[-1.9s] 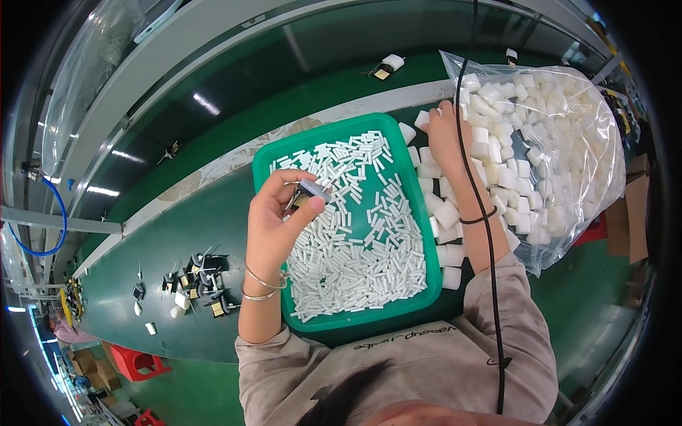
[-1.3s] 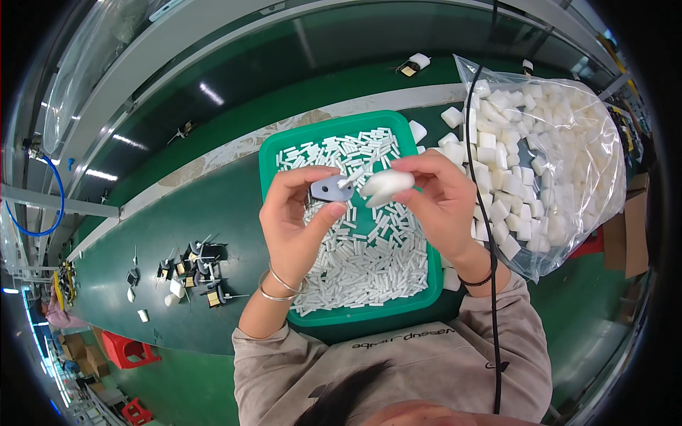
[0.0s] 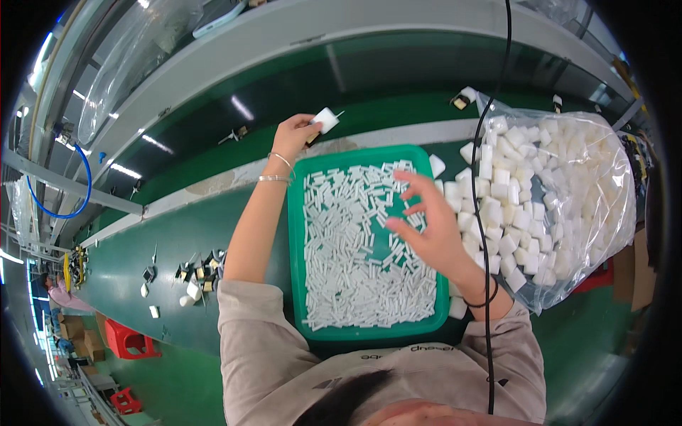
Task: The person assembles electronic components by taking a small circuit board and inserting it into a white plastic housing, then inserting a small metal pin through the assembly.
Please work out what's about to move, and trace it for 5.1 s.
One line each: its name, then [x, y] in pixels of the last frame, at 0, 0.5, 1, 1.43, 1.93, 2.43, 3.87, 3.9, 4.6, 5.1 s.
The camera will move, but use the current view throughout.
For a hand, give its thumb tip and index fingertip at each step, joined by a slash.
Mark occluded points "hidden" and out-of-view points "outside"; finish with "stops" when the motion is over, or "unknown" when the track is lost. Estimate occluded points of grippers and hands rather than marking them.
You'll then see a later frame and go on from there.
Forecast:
circuit board assembly with gray cap: [312, 135] [425, 114] stops
white foam block: [325, 119] [434, 100] stops
circuit board assembly with gray cap: [238, 133] [250, 126] [293, 151] [309, 191] [309, 192] [309, 199] [325, 200] [327, 202] [357, 241] [361, 238]
white foam block: hidden hidden hidden hidden hidden hidden [452, 186] [452, 184] [406, 237] [407, 230]
small white tube: hidden hidden hidden [371, 262] [382, 236] [393, 240] [369, 212] [369, 213] [407, 235] [399, 233]
left hand: [321, 120]/[320, 118] [255, 131]/[249, 115] [317, 168]/[303, 144] [337, 212]/[323, 181] [343, 216]/[318, 175] [339, 225]/[313, 182] [362, 216]/[345, 193] [363, 217]/[346, 193] [388, 256]/[368, 219] [391, 254]/[379, 221]
right hand: [393, 219]/[399, 179] [389, 275]/[379, 256] [375, 261]/[376, 251] [378, 257]/[380, 249] [383, 245]/[379, 234] [395, 241]/[388, 232] [463, 199]/[458, 197] [465, 197]/[460, 196] [416, 236]/[420, 219] [407, 244]/[429, 201]

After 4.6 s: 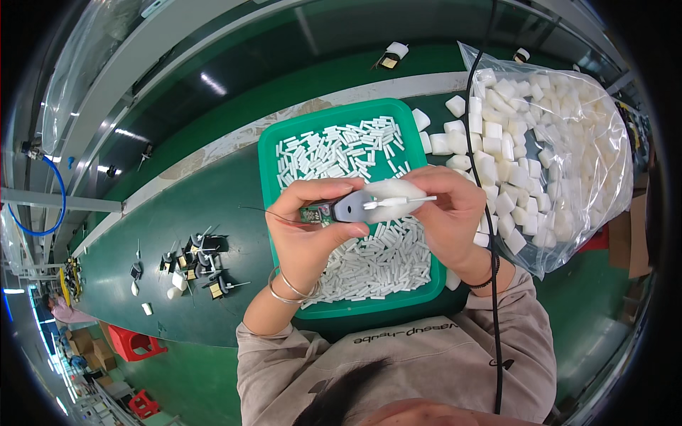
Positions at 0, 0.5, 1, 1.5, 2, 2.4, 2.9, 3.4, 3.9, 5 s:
circuit board assembly with gray cap: [336, 210] [343, 205] [358, 190] [255, 101] [281, 85] stops
white foam block: [392, 199] [392, 192] [406, 181] [268, 94] [297, 77] stops
circuit board assembly with gray cap: [147, 152] [147, 152] [147, 152] [147, 152] [163, 136] [155, 137] [196, 208] [278, 187] [303, 201] [300, 179]
small white tube: hidden hidden hidden hidden [359, 242] [356, 223] [368, 208] [386, 182] [378, 187] [343, 187]
left hand: [369, 228]/[342, 186] [374, 224]/[355, 187] [376, 213]/[363, 177] [247, 98]/[229, 103] [182, 129]/[168, 126] [184, 123]/[170, 119] [295, 170]/[284, 130] [331, 199]/[297, 165] [349, 208]/[319, 175] [340, 187]/[319, 166]
right hand: [401, 201]/[404, 181] [392, 212]/[414, 159] [383, 207]/[417, 178] [357, 246]/[345, 224] [364, 240]/[359, 233] [373, 223]/[357, 213] [377, 190]/[370, 170] [393, 187]/[383, 171] [389, 188]/[384, 174] [463, 145]/[462, 126]

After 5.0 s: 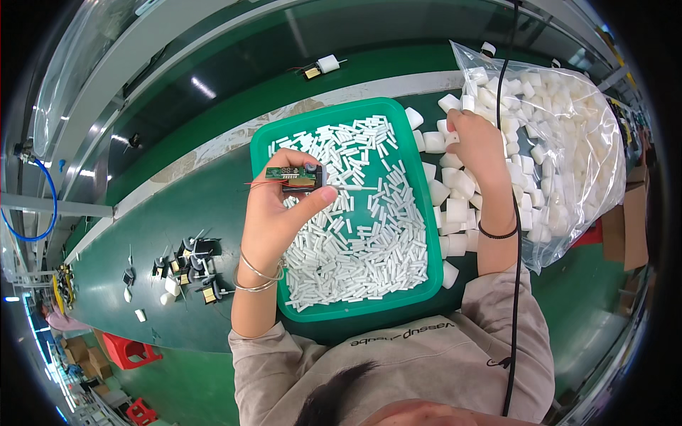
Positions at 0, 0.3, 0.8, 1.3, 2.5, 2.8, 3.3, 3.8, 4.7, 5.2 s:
circuit board assembly with gray cap: [296, 178] [295, 178] [301, 184] [330, 203] [253, 95] stops
white foam block: [452, 140] [449, 147] [410, 161] [385, 189] [268, 87] stops
circuit board assembly with gray cap: [134, 140] [134, 140] [134, 140] [134, 140] [134, 140] [137, 133] [141, 125] [180, 98] [263, 202] [319, 217]
small white tube: [339, 186] [346, 187] [355, 173] [369, 193] hidden hidden hidden hidden hidden hidden
left hand: [336, 186]/[314, 165] [335, 189]/[316, 165] [334, 198]/[312, 161] [369, 221]/[344, 185] [200, 81]/[171, 88] [168, 115]/[157, 104] [181, 129]/[169, 112] [192, 121]/[185, 115] [292, 228]/[289, 183] [364, 252]/[336, 176]
right hand: [456, 143]/[455, 124] [460, 149]/[450, 135] [414, 164]/[411, 140] [385, 199]/[401, 159] [366, 232]/[352, 206] [362, 228]/[358, 217] [363, 217]/[358, 209] [336, 228]/[335, 218] [372, 211]/[366, 197] [384, 204]/[387, 200]

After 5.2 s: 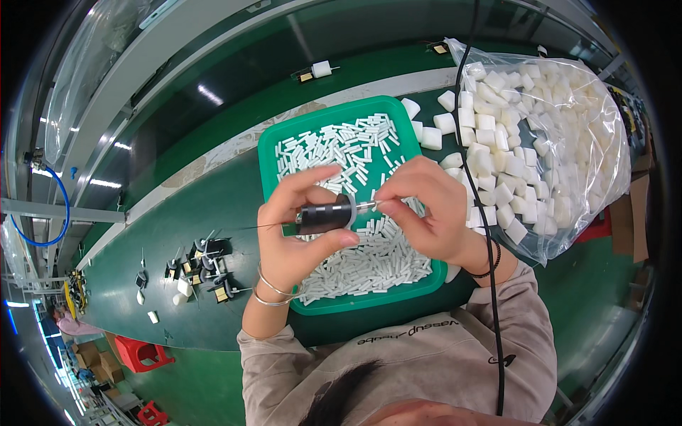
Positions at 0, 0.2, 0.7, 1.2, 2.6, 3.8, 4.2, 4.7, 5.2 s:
circuit board assembly with gray cap: [325, 215] [334, 224] [319, 211] [326, 194] [311, 193] [328, 192] [221, 129] [243, 112] [243, 112]
white foam block: [444, 122] [444, 122] [444, 122] [444, 122] [372, 179] [375, 179] [233, 117] [255, 101] [255, 101]
circuit board assembly with gray cap: hidden hidden hidden [146, 173] [146, 173] [146, 173] [146, 173] [154, 156] [162, 139]
small white tube: [375, 203] [371, 203] [361, 207] [367, 202] [343, 187] hidden hidden hidden hidden
left hand: [365, 244]/[336, 173] [358, 257]/[339, 186] [351, 222]/[340, 192] [352, 208]/[343, 180] [331, 206]/[310, 176] [362, 195]/[342, 170] [226, 110]/[214, 118] [162, 165]/[155, 153] [147, 127]/[159, 124]
right hand: [383, 198]/[385, 193] [386, 200]/[389, 191] [393, 207]/[381, 198] [387, 200]/[386, 188] [380, 191]/[380, 152] [373, 204]/[401, 146] [360, 219]/[348, 178] [369, 243]/[360, 229] [375, 229]/[363, 221]

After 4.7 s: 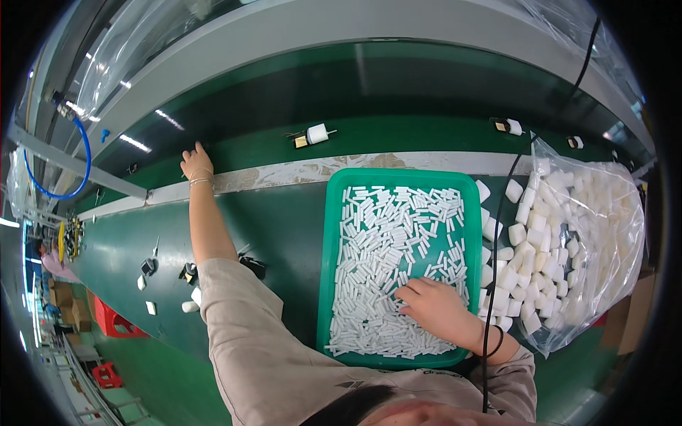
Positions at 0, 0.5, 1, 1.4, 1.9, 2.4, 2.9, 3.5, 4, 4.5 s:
circuit board assembly with gray cap: [205, 150] [219, 135] [351, 258] [376, 277] [400, 284] [398, 279] [382, 259] [366, 243] [391, 272] [397, 284]
white foam block: hidden hidden [498, 235] [498, 235] [498, 235] [498, 235] [498, 235] [485, 218] [459, 273] [444, 291]
small white tube: hidden hidden [448, 293] [443, 285] [439, 301] [440, 303] [432, 282] [417, 258] [430, 285] hidden
left hand: [202, 154]/[198, 139] [208, 117]/[223, 118] [401, 308]/[373, 243] [418, 310]/[407, 272] [434, 318]/[430, 280] [433, 315]/[429, 275] [420, 287]/[410, 247] [398, 270]/[384, 227] [417, 304]/[405, 267] [429, 314]/[420, 246]
right hand: [407, 307]/[404, 294] [415, 295]/[408, 286] [449, 297]/[448, 283] [448, 287]/[449, 275] [443, 299]/[452, 293] [448, 302]/[457, 296] [441, 299]/[448, 276] [492, 228]/[496, 211] [464, 287]/[486, 256] [445, 302]/[465, 285]

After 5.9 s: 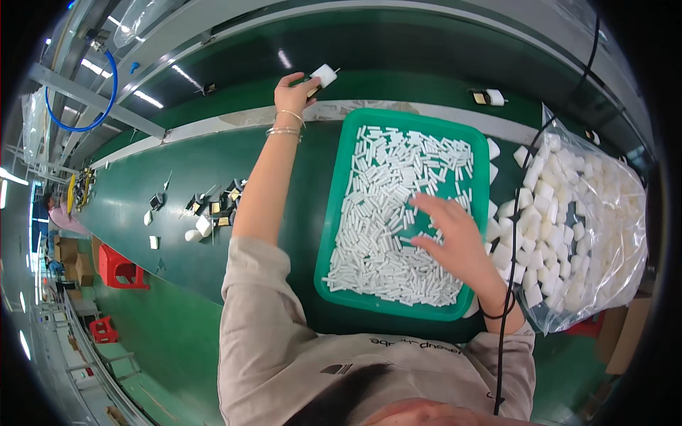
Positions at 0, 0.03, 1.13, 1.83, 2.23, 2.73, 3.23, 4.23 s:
circuit board assembly with gray cap: [311, 87] [305, 88] [341, 80] stops
white foam block: [324, 76] [318, 76] [351, 69] stops
circuit board assembly with gray cap: hidden hidden [192, 199] [311, 166] [418, 200] [420, 209] [421, 210] [418, 216]
small white tube: hidden hidden [423, 233] [454, 208] [490, 211] [488, 207] [477, 208] [448, 230]
left hand: [318, 75]/[304, 71] [312, 73]/[298, 72] [195, 187]/[194, 177] [330, 177]/[331, 136] [430, 211]/[439, 181] [420, 215]/[438, 187] [419, 218]/[443, 190] [436, 243]/[442, 166]
right hand: [420, 240]/[420, 200] [419, 243]/[416, 205] [432, 235]/[435, 229] [454, 212]/[448, 203] [483, 216]/[486, 199] [479, 209]/[482, 194] [486, 204]/[478, 195] [453, 238]/[463, 225]

